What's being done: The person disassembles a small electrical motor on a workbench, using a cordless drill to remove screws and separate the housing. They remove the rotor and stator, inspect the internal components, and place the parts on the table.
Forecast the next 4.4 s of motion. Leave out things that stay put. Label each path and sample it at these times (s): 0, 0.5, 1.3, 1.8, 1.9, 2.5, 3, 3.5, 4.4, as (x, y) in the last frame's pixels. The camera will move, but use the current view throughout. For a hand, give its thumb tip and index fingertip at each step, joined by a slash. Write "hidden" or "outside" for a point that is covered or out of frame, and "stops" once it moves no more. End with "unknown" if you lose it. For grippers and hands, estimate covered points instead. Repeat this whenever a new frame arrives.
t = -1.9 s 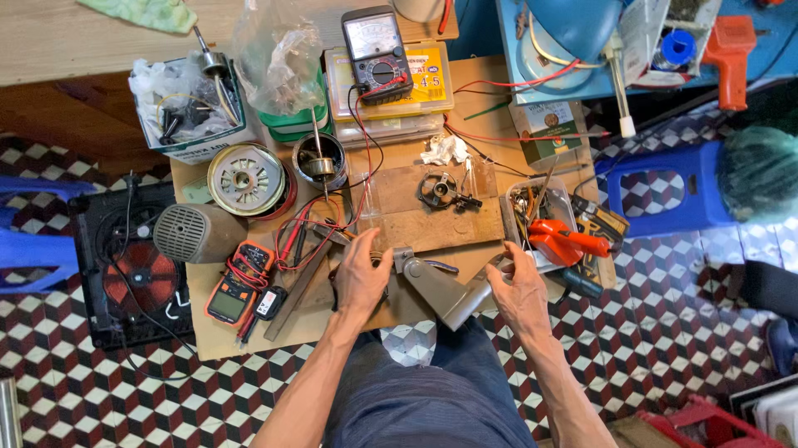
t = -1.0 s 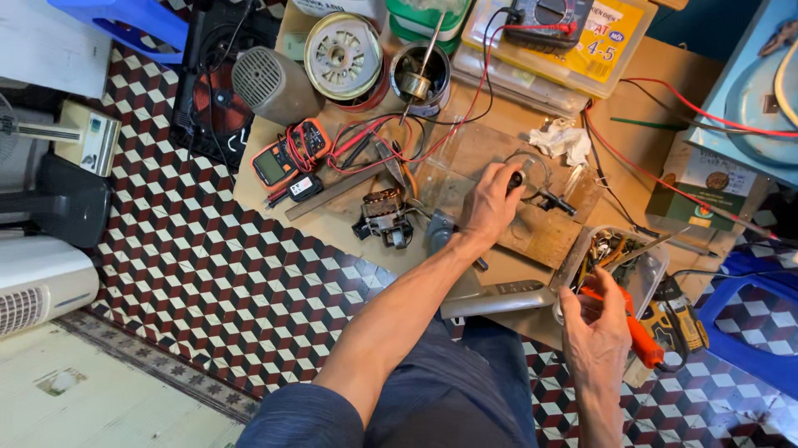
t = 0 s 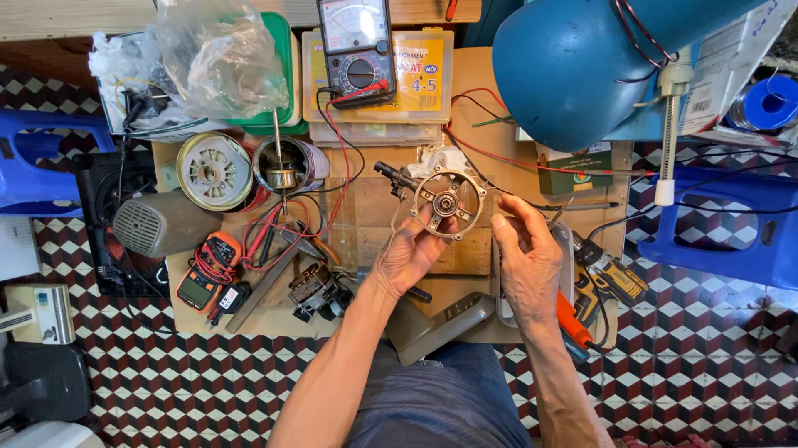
round metal motor end housing with black gearbox: (445, 203) (462, 204) (461, 206) (463, 215) (459, 219) (426, 214) (342, 253) (223, 233) (231, 210)
left hand: (425, 210)/(446, 201) (435, 213)/(449, 207) (439, 213)/(456, 208) (438, 238)/(450, 208) (438, 236)/(447, 214) (419, 221)/(420, 211) (345, 262)/(353, 247) (239, 250)/(249, 232) (244, 228)/(253, 217)
right hand: (498, 220)/(504, 197) (499, 216)/(502, 194) (491, 218)/(497, 190) (489, 222)/(496, 195) (488, 224)/(493, 197) (555, 251)/(564, 228) (382, 198)/(385, 162) (133, 37)/(145, 25) outside

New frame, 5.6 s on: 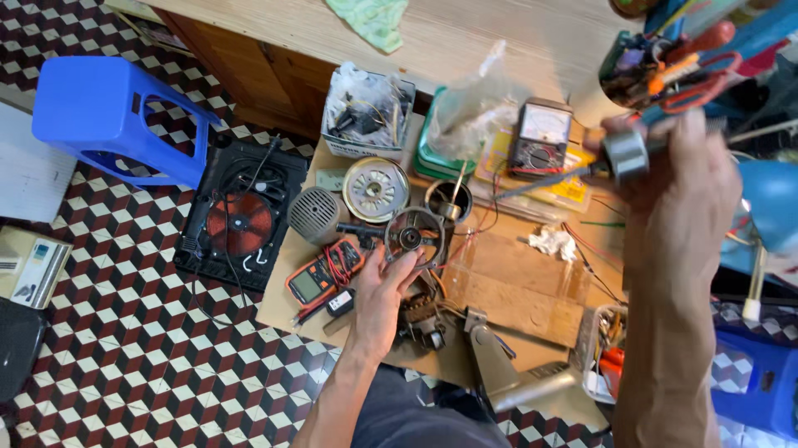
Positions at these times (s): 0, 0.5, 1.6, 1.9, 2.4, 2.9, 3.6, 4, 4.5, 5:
round metal motor end housing with black gearbox: (410, 238) (575, 345) (616, 364) (606, 354) (595, 330) (617, 326) (632, 327) (633, 334) stops
silver rotor on a steel shaft: (625, 154) outside (733, 415) (707, 394) (684, 358) (668, 348) (667, 349) (660, 348) (647, 347) (646, 344)
left hand: (407, 256)/(409, 240) (579, 375)/(561, 329) (625, 392)/(605, 363) (616, 382)/(594, 350) (602, 354)/(581, 325) (626, 350)/(605, 320) (644, 352)/(576, 313) (623, 339)/(619, 333) (624, 335)/(627, 341) (633, 335)/(633, 337)
right hand: (696, 132)/(656, 142) outside (765, 419)/(746, 400) (736, 397)/(719, 377) (700, 359)/(690, 339) (662, 353)/(674, 334) (675, 356)/(674, 338) (667, 354)/(667, 336) (657, 352)/(653, 335) (654, 349)/(652, 333)

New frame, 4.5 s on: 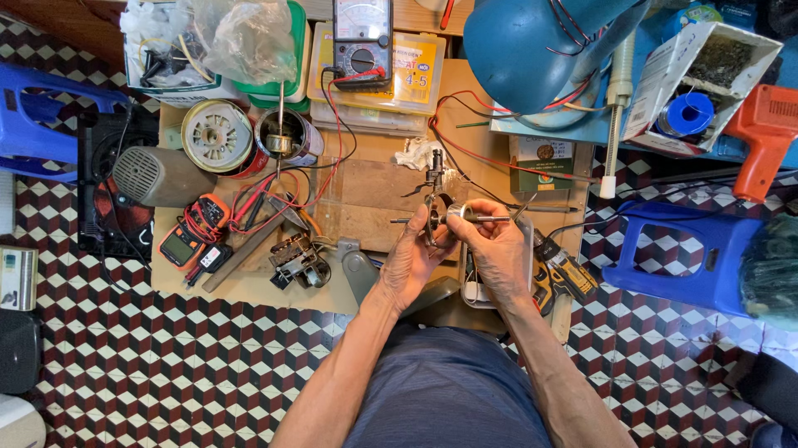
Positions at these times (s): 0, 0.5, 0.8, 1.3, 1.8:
right hand: (456, 222)/(466, 205) (455, 219)/(466, 202) (456, 219)/(466, 202) (459, 218)/(466, 196) (490, 211)/(484, 209)

